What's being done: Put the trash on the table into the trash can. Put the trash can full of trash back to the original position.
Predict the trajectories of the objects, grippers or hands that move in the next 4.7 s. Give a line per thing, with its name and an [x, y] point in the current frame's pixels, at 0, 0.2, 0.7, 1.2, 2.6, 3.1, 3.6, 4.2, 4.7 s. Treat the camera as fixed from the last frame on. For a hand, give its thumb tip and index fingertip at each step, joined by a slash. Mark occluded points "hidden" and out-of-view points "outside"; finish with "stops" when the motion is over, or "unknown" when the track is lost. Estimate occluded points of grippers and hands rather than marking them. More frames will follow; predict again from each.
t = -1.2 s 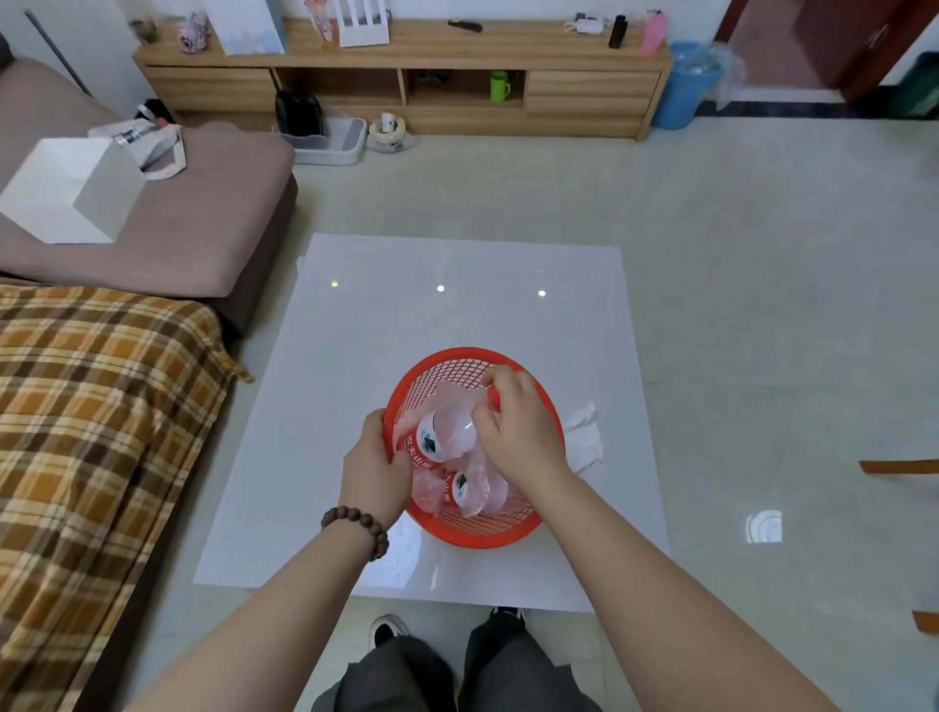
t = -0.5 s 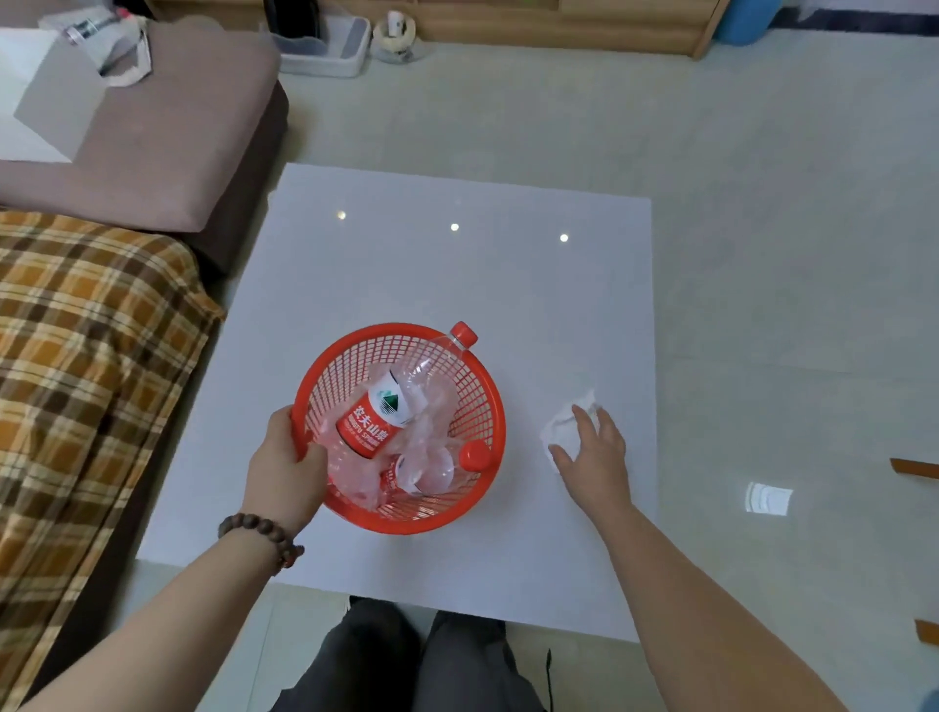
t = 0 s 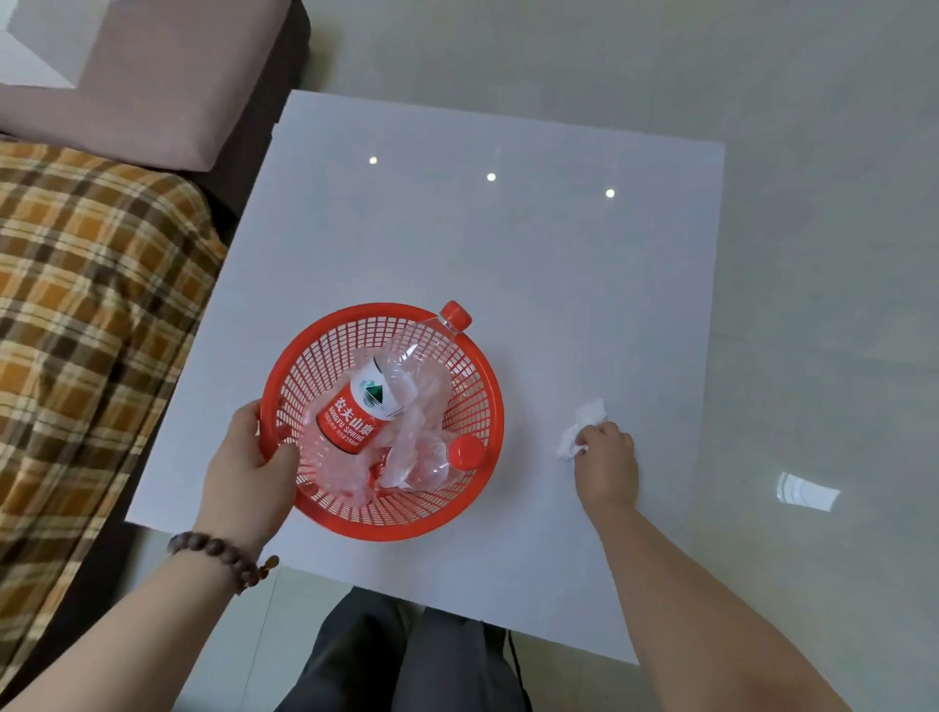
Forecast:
red plastic mesh trash basket: [381, 421] [380, 416] [381, 427] [348, 474] outside outside outside outside outside
crumpled white tissue: [581, 427] [563, 411] [462, 373] [459, 441] outside outside outside outside outside
clear plastic bottle with red label and cap: [381, 386] [376, 382] [378, 385] [338, 428] outside outside outside outside outside
left hand: [299, 429]/[280, 402] [296, 429]/[279, 402] [280, 430]/[268, 397] [227, 481]/[209, 438] outside outside outside outside outside
right hand: [590, 451]/[582, 445] [582, 425]/[575, 416] [478, 406]/[466, 397] [512, 462]/[540, 400] outside outside outside outside outside

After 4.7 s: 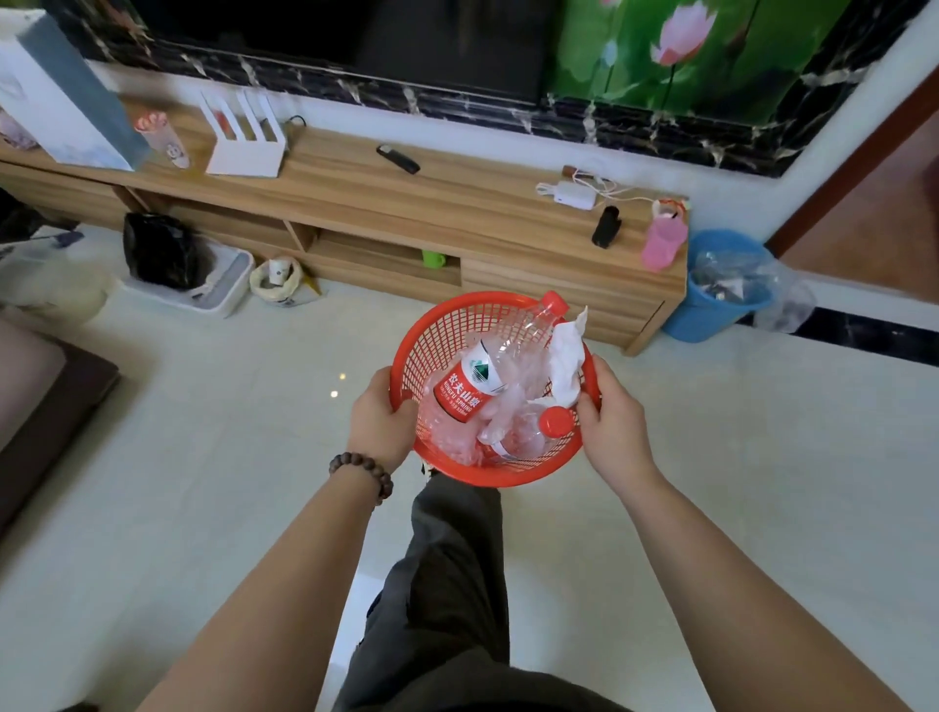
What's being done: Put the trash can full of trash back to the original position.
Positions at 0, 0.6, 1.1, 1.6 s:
red plastic mesh trash basket: [494, 389] [472, 246] [484, 316] [491, 324]
crumpled white tissue: [566, 360] [516, 228] [512, 305] [516, 315]
clear plastic bottle with red label and cap: [489, 366] [470, 232] [483, 307] [488, 316]
left hand: [417, 386]/[409, 368] [430, 240]/[424, 237] [450, 315]/[449, 310] [464, 319]/[452, 312]
right hand: [582, 393]/[578, 351] [526, 244]/[525, 229] [519, 318]/[524, 307] [522, 331]/[529, 318]

